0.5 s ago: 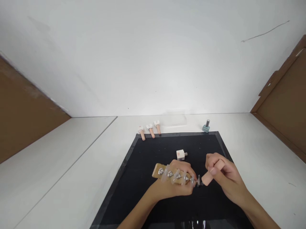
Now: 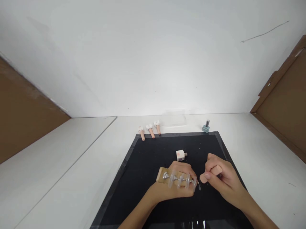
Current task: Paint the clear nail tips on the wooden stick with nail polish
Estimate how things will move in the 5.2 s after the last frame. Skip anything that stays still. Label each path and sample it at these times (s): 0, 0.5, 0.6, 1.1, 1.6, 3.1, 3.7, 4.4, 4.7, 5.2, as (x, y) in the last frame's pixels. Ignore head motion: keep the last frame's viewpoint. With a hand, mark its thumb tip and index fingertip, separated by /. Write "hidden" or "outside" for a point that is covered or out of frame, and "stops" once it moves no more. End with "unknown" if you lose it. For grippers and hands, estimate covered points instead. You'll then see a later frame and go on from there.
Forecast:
wooden stick with clear nail tips: (178, 179) (177, 179) (176, 180) (173, 177) (172, 180) (170, 181) (168, 172) (170, 173) stops
pink nail polish brush cap: (211, 174) (212, 170) (213, 168) (212, 175) (209, 167) (221, 178) (213, 170) (210, 174) (210, 175) (211, 169)
left hand: (194, 184)/(195, 188) (192, 186)/(195, 190) (191, 187)/(195, 191) (195, 190)/(193, 192) (195, 195)/(192, 197) (197, 197)/(197, 197) (190, 191)/(189, 184) (194, 200)/(186, 188) (193, 195)/(187, 189) (192, 196)/(187, 190)
right hand: (203, 169)/(213, 183) (204, 165)/(212, 179) (207, 162)/(211, 173) (211, 171)/(210, 179) (209, 162)/(208, 170) (229, 176)/(219, 182) (219, 170)/(208, 169) (211, 177)/(204, 173) (212, 178)/(203, 174) (212, 168)/(205, 168)

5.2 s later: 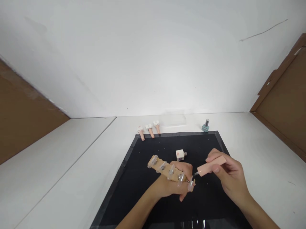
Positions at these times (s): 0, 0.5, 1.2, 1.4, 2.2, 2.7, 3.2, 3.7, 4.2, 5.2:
wooden stick with clear nail tips: (170, 172) (170, 173) (172, 174) (172, 174) (172, 175) (174, 176) (175, 176) (174, 178) (177, 184) (175, 183)
pink nail polish brush cap: (211, 166) (210, 165) (214, 165) (209, 174) (210, 170) (208, 174) (209, 173) (211, 173) (211, 176) (216, 161)
left hand: (193, 193)/(188, 188) (195, 194)/(188, 189) (197, 191)/(189, 189) (197, 193)/(189, 189) (197, 193)/(190, 191) (195, 190)/(191, 189) (195, 188)/(193, 189) (195, 189)/(193, 191) (196, 185)/(196, 190) (194, 187)/(193, 191)
right hand: (212, 165)/(205, 165) (210, 162)/(205, 164) (214, 163)/(208, 165) (211, 173)/(205, 173) (209, 168)/(207, 176) (206, 172)/(205, 180) (204, 169)/(208, 182) (208, 167)/(209, 179) (203, 170)/(208, 183) (214, 155)/(211, 163)

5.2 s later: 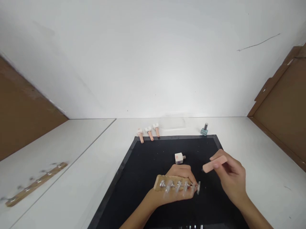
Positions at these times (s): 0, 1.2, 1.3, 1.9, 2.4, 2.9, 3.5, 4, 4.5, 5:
wooden stick with clear nail tips: (176, 184) (177, 172) (177, 172) (177, 174) (178, 177) (180, 177) (180, 177) (179, 178) stops
pink nail polish brush cap: (215, 163) (211, 176) (211, 175) (217, 170) (214, 168) (214, 174) (214, 179) (218, 170) (215, 178) (217, 170)
left hand: (195, 189)/(194, 192) (191, 192)/(185, 186) (191, 193)/(185, 187) (190, 198)/(186, 190) (194, 200)/(188, 193) (201, 197)/(193, 192) (204, 201)/(195, 192) (204, 203)/(195, 195) (204, 201)/(194, 196) (198, 196)/(196, 194)
right hand: (214, 158)/(211, 165) (207, 174)/(203, 178) (208, 173)/(203, 177) (216, 168)/(210, 173) (210, 159)/(209, 170) (208, 164)/(209, 177) (206, 168)/(211, 184) (209, 162)/(212, 179) stops

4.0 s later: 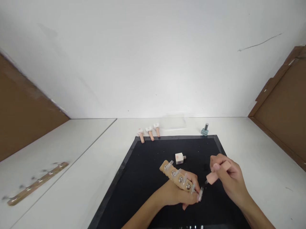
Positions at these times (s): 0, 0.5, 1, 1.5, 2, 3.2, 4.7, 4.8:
wooden stick with clear nail tips: (180, 179) (179, 180) (179, 181) (177, 183) (173, 182) (162, 154) (165, 157) (166, 156)
pink nail polish brush cap: (219, 172) (216, 180) (218, 172) (219, 174) (218, 159) (195, 159) stops
left hand: (204, 205)/(196, 196) (205, 203)/(195, 198) (199, 198)/(196, 196) (196, 195)/(195, 197) (200, 201)/(200, 191) (180, 154)/(180, 152) (184, 162)/(184, 157) (185, 162)/(183, 157)
right hand: (210, 164)/(213, 181) (210, 165)/(213, 181) (209, 163)/(215, 182) (210, 164)/(215, 180) (216, 151)/(213, 162) (196, 161)/(193, 160) (196, 154)/(194, 149) (195, 157)/(193, 149)

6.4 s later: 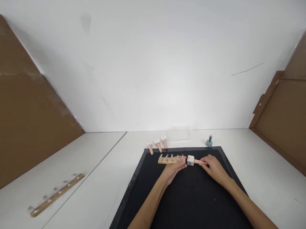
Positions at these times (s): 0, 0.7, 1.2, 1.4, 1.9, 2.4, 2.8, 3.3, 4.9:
wooden stick with clear nail tips: (171, 160) (165, 158) (167, 160) (180, 173) (190, 221) outside outside outside hidden
wooden stick with clear nail tips: (58, 194) (58, 194) (58, 194) (58, 194) (58, 194) (58, 194) (58, 194) (48, 207) (209, 217)
pink nail polish brush cap: (200, 162) (174, 146) stops
white square nail polish bottle: (191, 160) (170, 142) stops
left hand: (187, 159)/(186, 158) (181, 155)/(179, 154) (183, 157)/(181, 155) (199, 173)/(196, 169) outside/(213, 219) outside/(153, 222) outside outside outside/(198, 228)
right hand: (199, 162)/(199, 166) (172, 147)/(173, 144) (179, 148)/(177, 145) (200, 175)/(193, 162) (212, 222)/(206, 222) outside outside outside unknown

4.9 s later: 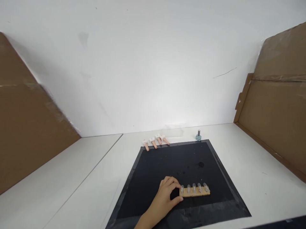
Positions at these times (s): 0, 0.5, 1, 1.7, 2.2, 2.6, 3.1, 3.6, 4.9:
teal nail polish bottle: (198, 138) (198, 138) (198, 138) (195, 137) (188, 158) (184, 167) stops
silver nail polish brush cap: (199, 132) (199, 132) (199, 132) (201, 134) (195, 150) (190, 158) (196, 154) (197, 155) (195, 157)
left hand: (181, 196)/(182, 192) (179, 200)/(181, 183) (195, 145)/(194, 138) (198, 134)/(196, 131) (191, 153)/(187, 153) (186, 160)/(182, 162) (186, 160)/(183, 162) (185, 159)/(183, 162) (186, 159)/(184, 159)

